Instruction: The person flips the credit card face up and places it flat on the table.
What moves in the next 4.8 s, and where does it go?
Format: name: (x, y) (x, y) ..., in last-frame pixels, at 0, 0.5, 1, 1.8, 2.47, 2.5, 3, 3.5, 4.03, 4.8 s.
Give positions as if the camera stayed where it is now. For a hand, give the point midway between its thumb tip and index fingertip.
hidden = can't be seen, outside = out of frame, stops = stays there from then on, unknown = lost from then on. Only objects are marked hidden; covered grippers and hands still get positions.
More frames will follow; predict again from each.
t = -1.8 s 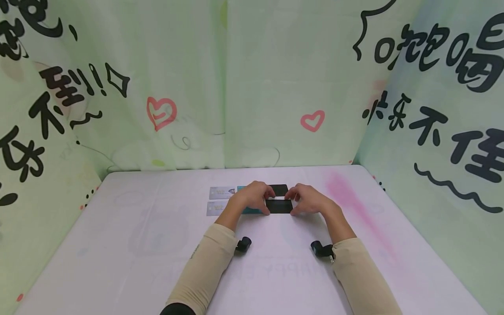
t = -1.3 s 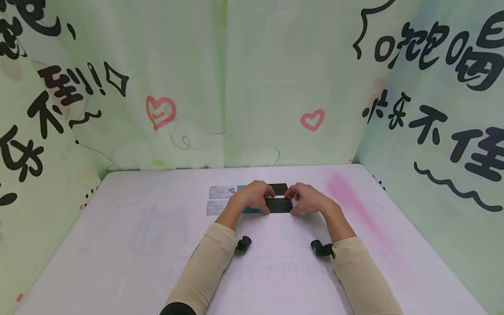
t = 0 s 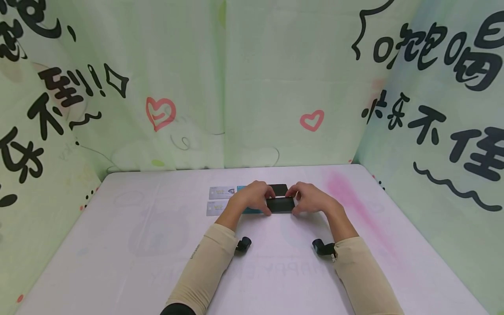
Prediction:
black VIP card: (280, 205) (280, 203) (282, 202) (287, 201) (291, 201) (291, 201) (295, 198) (296, 196) stops
right hand: (296, 204) (296, 203) (298, 201) (302, 199) (304, 197) (304, 197) (307, 194) (307, 190) stops

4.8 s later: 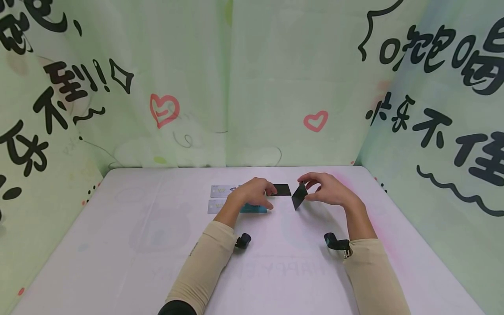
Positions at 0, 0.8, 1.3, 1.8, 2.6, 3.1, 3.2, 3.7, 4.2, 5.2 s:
black VIP card: (299, 195) (296, 196) (295, 196) (293, 196) (291, 196) (291, 197) (291, 197) (288, 197) (286, 198) (283, 200)
right hand: (307, 189) (301, 189) (299, 192) (298, 196) (296, 199) (295, 200) stops

